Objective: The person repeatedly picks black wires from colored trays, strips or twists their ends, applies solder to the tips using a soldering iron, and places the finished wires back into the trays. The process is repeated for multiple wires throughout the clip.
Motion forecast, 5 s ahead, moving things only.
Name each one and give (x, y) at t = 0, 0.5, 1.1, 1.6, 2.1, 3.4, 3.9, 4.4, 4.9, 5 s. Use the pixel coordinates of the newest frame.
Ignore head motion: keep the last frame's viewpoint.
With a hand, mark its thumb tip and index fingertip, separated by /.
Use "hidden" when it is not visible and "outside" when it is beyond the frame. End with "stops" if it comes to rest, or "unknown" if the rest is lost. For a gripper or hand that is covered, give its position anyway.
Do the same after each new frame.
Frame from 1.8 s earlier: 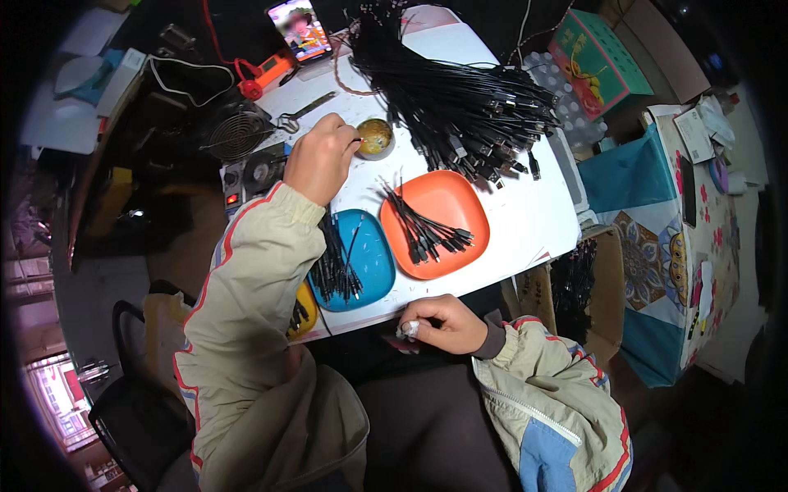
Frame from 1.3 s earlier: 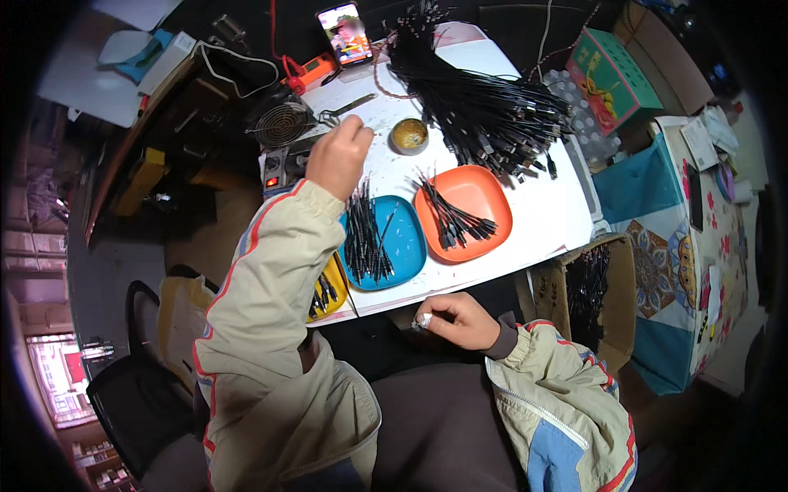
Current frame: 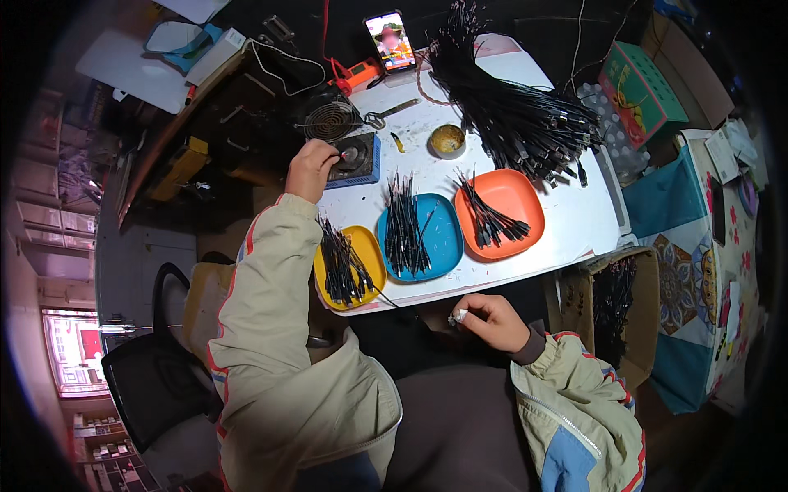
black cable bundle: (379, 293) (382, 299) (382, 299) (376, 296) (415, 291) hidden hidden hidden hidden hidden
bunch of short black cables: hidden hidden hidden hidden hidden hidden hidden (325, 264) (357, 295) (357, 298)
left hand: (336, 159)/(336, 152) (333, 160)/(337, 153) (334, 161)/(337, 153) (333, 172)/(330, 164) (440, 301)/(433, 281) (372, 283)/(371, 277) (359, 249)/(350, 253) (328, 248)/(327, 248) (345, 261)/(355, 259) (345, 263)/(354, 261)
right hand: (459, 317)/(455, 319) (460, 311)/(456, 313) (461, 311)/(457, 313) (457, 314)/(454, 318) (442, 318)/(426, 289) (557, 303)/(562, 305) (424, 230)/(435, 229) (411, 223)/(425, 220) (413, 226)/(426, 222) (410, 234)/(422, 229)

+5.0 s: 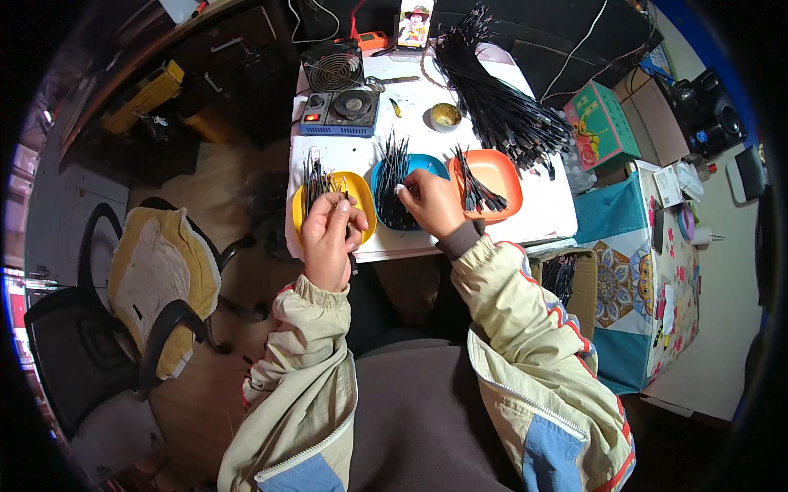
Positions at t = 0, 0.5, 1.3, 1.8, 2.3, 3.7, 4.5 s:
bunch of short black cables: (350, 240) (391, 240) (422, 241) (427, 250) (426, 253) (417, 244) (454, 208)
left hand: (344, 200)/(353, 200) (375, 213)/(390, 213) (422, 239)/(426, 239) (420, 253)/(424, 249) (421, 258)/(429, 256) (417, 219)/(424, 214) (451, 171)/(460, 171)
right hand: (400, 190)/(409, 188) (406, 268)/(413, 263) (441, 235)/(439, 229) (446, 242)/(438, 237) (442, 245)/(434, 243) (478, 180)/(485, 185) (478, 187)/(484, 189)

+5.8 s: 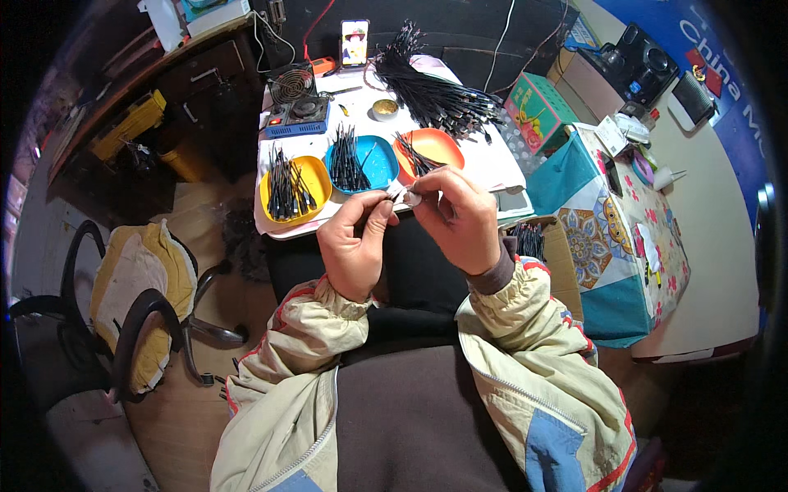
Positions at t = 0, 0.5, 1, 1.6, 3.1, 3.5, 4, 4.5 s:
bunch of short black cables: (389, 203) (395, 234) (394, 220) (400, 223) (387, 218) (381, 226) (375, 200) (329, 217)
long black USB cable: hidden hidden hidden hidden hidden (450, 85) (459, 94) (385, 285)
left hand: (389, 204)/(389, 195) (394, 239)/(392, 228) (389, 226)/(397, 222) (393, 225)/(403, 224) (389, 219)/(395, 223) (384, 227)/(391, 231) (365, 165)/(376, 166) (309, 181)/(322, 180)
right hand: (420, 205)/(421, 190) (427, 228)/(425, 217) (416, 226)/(410, 217) (411, 220)/(408, 208) (429, 107)/(431, 102) (450, 83)/(451, 82) (471, 107)/(464, 96) (402, 289)/(394, 277)

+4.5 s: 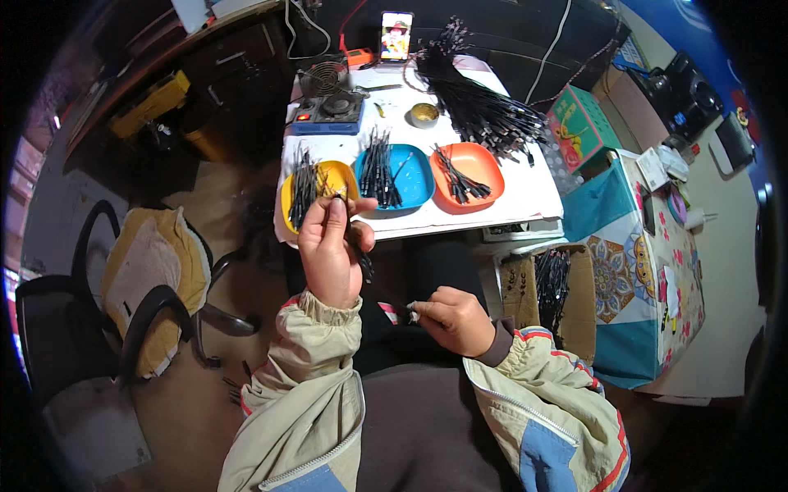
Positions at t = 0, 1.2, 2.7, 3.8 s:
bunch of short black cables: (355, 244) (409, 248) (400, 262) (418, 261)
left hand: (335, 201)/(350, 201) (402, 243)/(414, 244) (401, 257)/(407, 266) (412, 267)/(415, 261)
right hand: (423, 319)/(416, 307) (426, 235)/(420, 229) (467, 219)/(460, 210) (441, 268)/(432, 246)

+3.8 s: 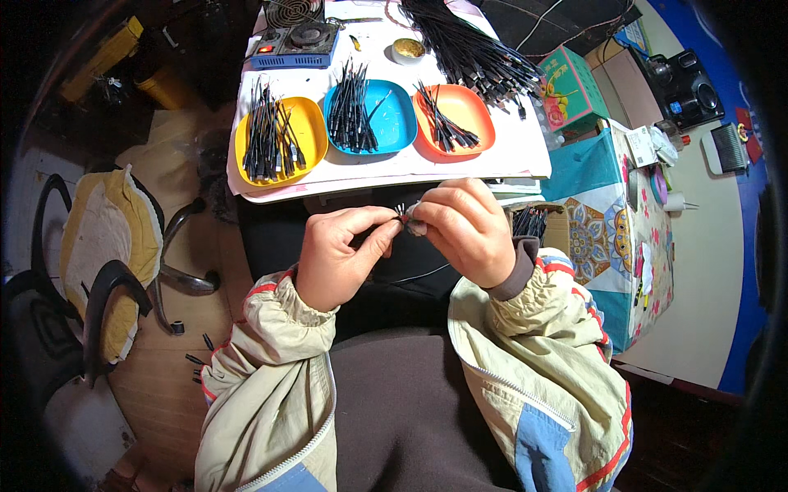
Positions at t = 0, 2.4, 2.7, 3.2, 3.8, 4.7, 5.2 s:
bunch of short black cables: (400, 220) (403, 222) (401, 238) (393, 240) (408, 251) (405, 243) (408, 238)
left hand: (393, 227)/(397, 219) (396, 231)/(397, 221) (393, 234)/(402, 239) (384, 232)/(399, 228) (404, 249)/(408, 246) (400, 239)/(405, 237) (398, 235)/(400, 231)
right hand: (427, 228)/(421, 204) (415, 223)/(414, 221) (423, 242)/(416, 221) (456, 221)/(452, 207) (429, 248)/(425, 245) (422, 237)/(415, 243) (425, 229)/(413, 235)

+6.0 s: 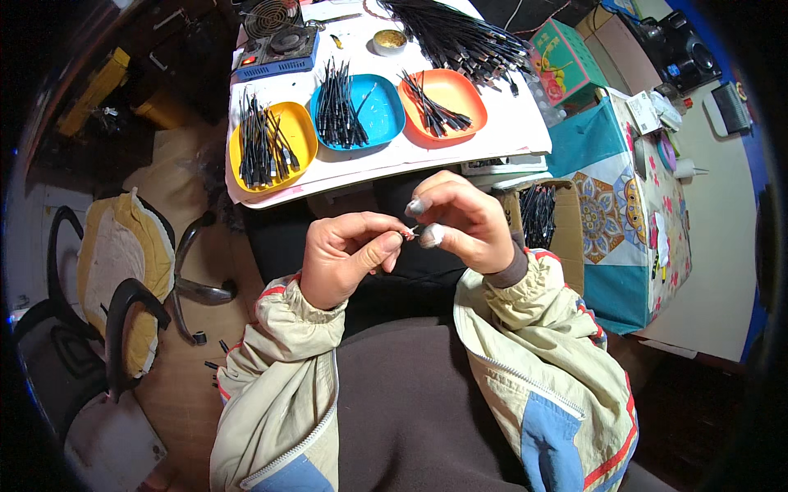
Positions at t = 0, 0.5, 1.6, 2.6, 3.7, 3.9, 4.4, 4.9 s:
bunch of short black cables: (401, 236) (397, 182) (349, 182) (334, 185) (309, 198) (308, 200) (309, 202) (293, 140)
left hand: (396, 238)/(406, 230) (392, 179)/(396, 171) (383, 51)/(383, 46) (372, 45)/(372, 41) (271, 48)/(271, 42) (270, 50)/(270, 44) (271, 52)/(271, 46) (302, 56)/(298, 48)
right hand: (425, 236)/(420, 214) (428, 197)/(432, 166) (414, 200)/(403, 193) (411, 209)/(400, 201) (394, 224)/(384, 216) (394, 224)/(384, 216) (396, 219)/(387, 215) (390, 199)/(382, 186)

